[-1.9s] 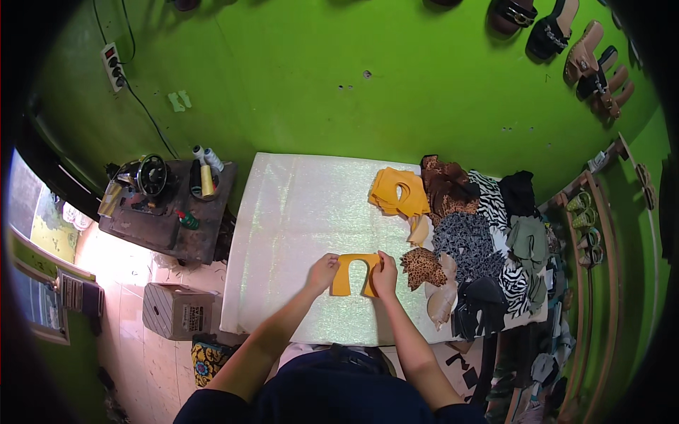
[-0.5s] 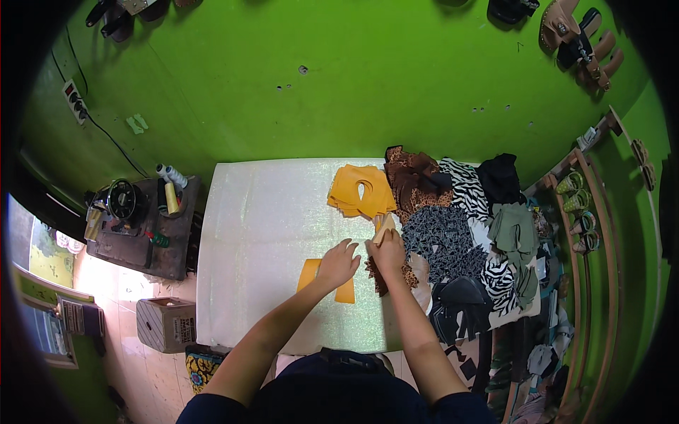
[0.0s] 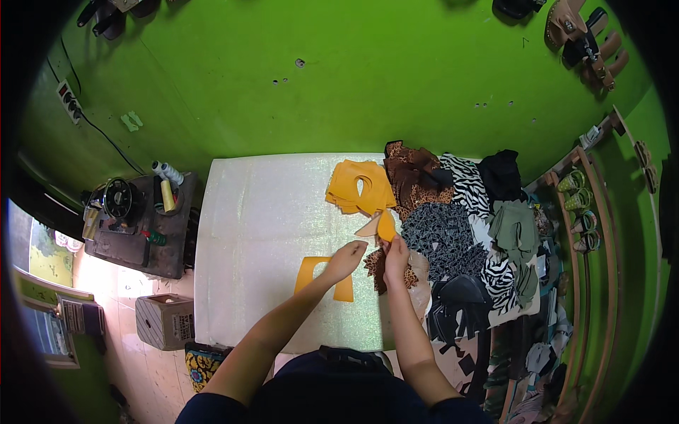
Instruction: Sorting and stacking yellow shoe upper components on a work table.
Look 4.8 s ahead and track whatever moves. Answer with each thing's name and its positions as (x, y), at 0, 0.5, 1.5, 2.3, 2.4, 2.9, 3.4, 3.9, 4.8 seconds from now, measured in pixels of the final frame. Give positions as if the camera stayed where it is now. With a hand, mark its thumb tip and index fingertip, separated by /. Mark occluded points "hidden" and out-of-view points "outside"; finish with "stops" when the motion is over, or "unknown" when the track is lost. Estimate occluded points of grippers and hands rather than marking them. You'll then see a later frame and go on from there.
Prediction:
yellow U-shaped shoe upper: (317, 262) (317, 262) (317, 262) (314, 267) (299, 262) (232, 195) (228, 171) stops
small curved yellow piece: (386, 226) (346, 252) (325, 261) (316, 259) (301, 253) (235, 189) (229, 166) stops
left hand: (364, 249)/(364, 245) (347, 257)/(344, 251) (312, 264)/(313, 252) (302, 264)/(299, 258) (288, 258)/(283, 249) (228, 200)/(223, 193) (224, 176)/(219, 168) (236, 188)/(230, 172) (355, 189)/(356, 176)
right hand: (393, 238)/(388, 233) (354, 263)/(358, 251) (341, 265)/(345, 256) (336, 261)/(339, 256) (323, 256)/(325, 247) (258, 192)/(258, 183) (249, 172)/(250, 167) (238, 189)/(243, 173) (372, 190)/(384, 177)

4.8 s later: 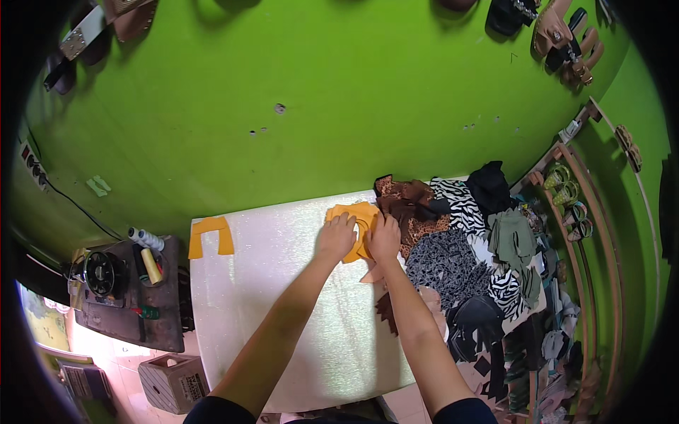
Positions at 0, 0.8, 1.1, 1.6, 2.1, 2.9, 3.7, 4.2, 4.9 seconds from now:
yellow U-shaped shoe upper: (359, 217) (399, 288) (367, 325) (366, 325) (366, 325) (366, 325) (366, 325) (312, 310) (193, 246)
small curved yellow piece: hidden hidden (378, 268) (379, 265) (369, 271) (344, 289) (343, 291) (318, 285) (212, 238)
left hand: (352, 232)/(351, 217) (352, 266)/(347, 258) (335, 296)/(331, 291) (337, 285)/(332, 278) (367, 281)/(363, 268) (328, 292)/(327, 287) (333, 294)/(331, 285) (304, 289)/(298, 284) (207, 248)/(201, 240)
right hand: (369, 230)/(379, 214) (382, 262)/(381, 256) (363, 291)/(363, 283) (381, 264)/(390, 258) (381, 261)/(382, 256) (356, 293)/(358, 285) (358, 292)/(363, 286) (335, 284)/(335, 276) (236, 241)/(238, 231)

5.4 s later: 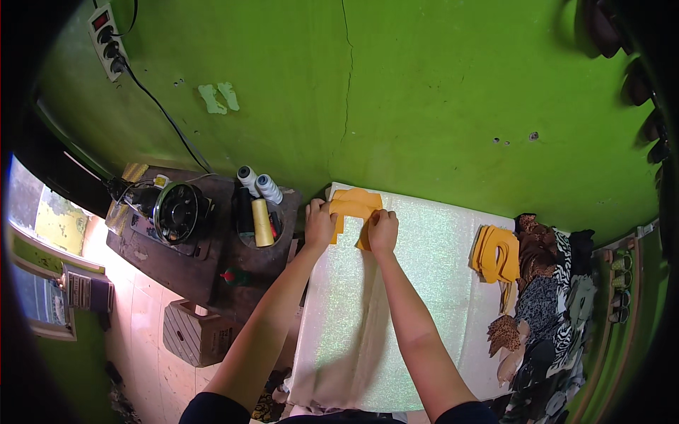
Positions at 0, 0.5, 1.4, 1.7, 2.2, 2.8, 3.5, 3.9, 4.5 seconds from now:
yellow U-shaped shoe upper: hidden hidden (523, 250) (532, 256) (526, 289) (493, 315) stops
small curved yellow piece: hidden hidden hidden hidden hidden (504, 290) (495, 281) (498, 294) (457, 313)
left hand: (336, 215)/(331, 201) (394, 240)/(403, 231) (475, 262)/(469, 249) (481, 261)/(473, 247) (476, 267)/(461, 252) (441, 301)/(436, 293) (463, 310)/(461, 303) (477, 306)/(473, 298) (453, 315)/(451, 303)
right hand: (375, 218)/(377, 215) (415, 230)/(417, 226) (499, 261)/(507, 258) (509, 260)/(516, 249) (511, 279)/(507, 270) (493, 301)/(493, 295) (492, 289)/(502, 283) (493, 297)/(489, 292) (468, 311)/(473, 294)

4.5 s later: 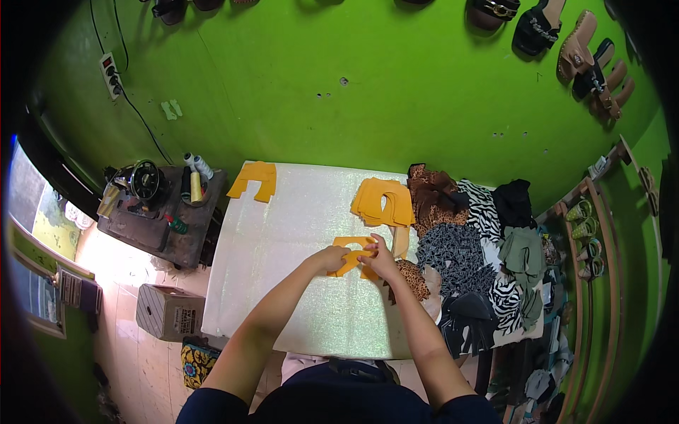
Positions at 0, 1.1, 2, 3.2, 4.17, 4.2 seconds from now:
yellow U-shaped shoe upper: (353, 242) (353, 242) (320, 234) (253, 183) stops
small curved yellow piece: (352, 260) (352, 244) (329, 233) (259, 183) (255, 178) (255, 178)
left hand: (349, 263)/(350, 254) (340, 251)/(334, 253) (312, 237)/(311, 232) (249, 189)/(247, 180) (271, 198)/(274, 186) (277, 199)/(280, 187)
right hand: (361, 256)/(366, 241) (364, 249)/(370, 243) (338, 241)/(349, 246) (276, 193)/(280, 189) (280, 196)/(286, 182) (288, 197)/(294, 183)

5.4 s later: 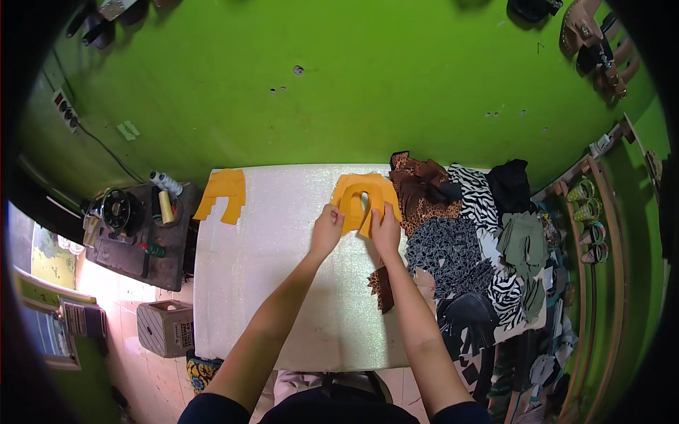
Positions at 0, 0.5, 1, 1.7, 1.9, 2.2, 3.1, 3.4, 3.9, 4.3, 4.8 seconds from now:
yellow U-shaped shoe upper: (362, 191) (333, 252) (327, 254) stops
small curved yellow piece: hidden (388, 238) (388, 233) (372, 239) (367, 239) (365, 240) (347, 254) (337, 269) (336, 245) stops
left hand: (342, 217)/(336, 214) (311, 259)/(304, 254) (351, 253)/(348, 243) (375, 256)/(368, 238) (367, 254)/(361, 238) (366, 256)/(361, 241) (343, 260)/(341, 253) (331, 276)/(329, 267) (322, 252)/(320, 243) stops
right hand: (375, 211)/(380, 206) (354, 256)/(362, 247) (382, 244)/(398, 235) (372, 247)/(374, 246) (370, 247)/(371, 247) (369, 248)/(368, 249) (372, 246)/(376, 236) (346, 272)/(352, 269) (349, 250)/(354, 243) stops

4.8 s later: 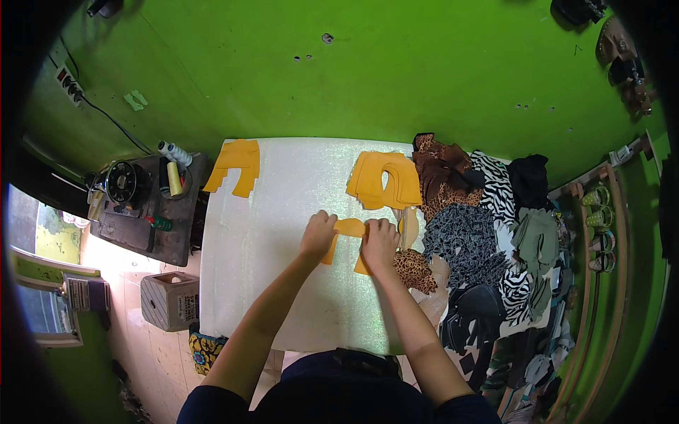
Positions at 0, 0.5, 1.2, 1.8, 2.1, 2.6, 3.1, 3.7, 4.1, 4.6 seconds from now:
yellow U-shaped shoe upper: (348, 234) (350, 235) (349, 236) (254, 217) (229, 203) (231, 173) stops
small curved yellow piece: (350, 227) (352, 227) (353, 226) (264, 208) (238, 197) (238, 166) stops
left hand: (335, 229)/(333, 225) (336, 236)/(334, 236) (340, 231)/(337, 222) (253, 214)/(251, 209) (228, 205)/(227, 200) (229, 175)/(227, 172) (229, 179)/(225, 170) unknown
right hand: (367, 233)/(371, 224) (366, 248)/(363, 241) (366, 235)/(375, 221) (285, 213)/(288, 209) (260, 202)/(264, 196) (259, 174)/(270, 169) (257, 178)/(263, 169) (248, 190)/(257, 173) (252, 189)/(259, 171) (343, 193)/(347, 186)

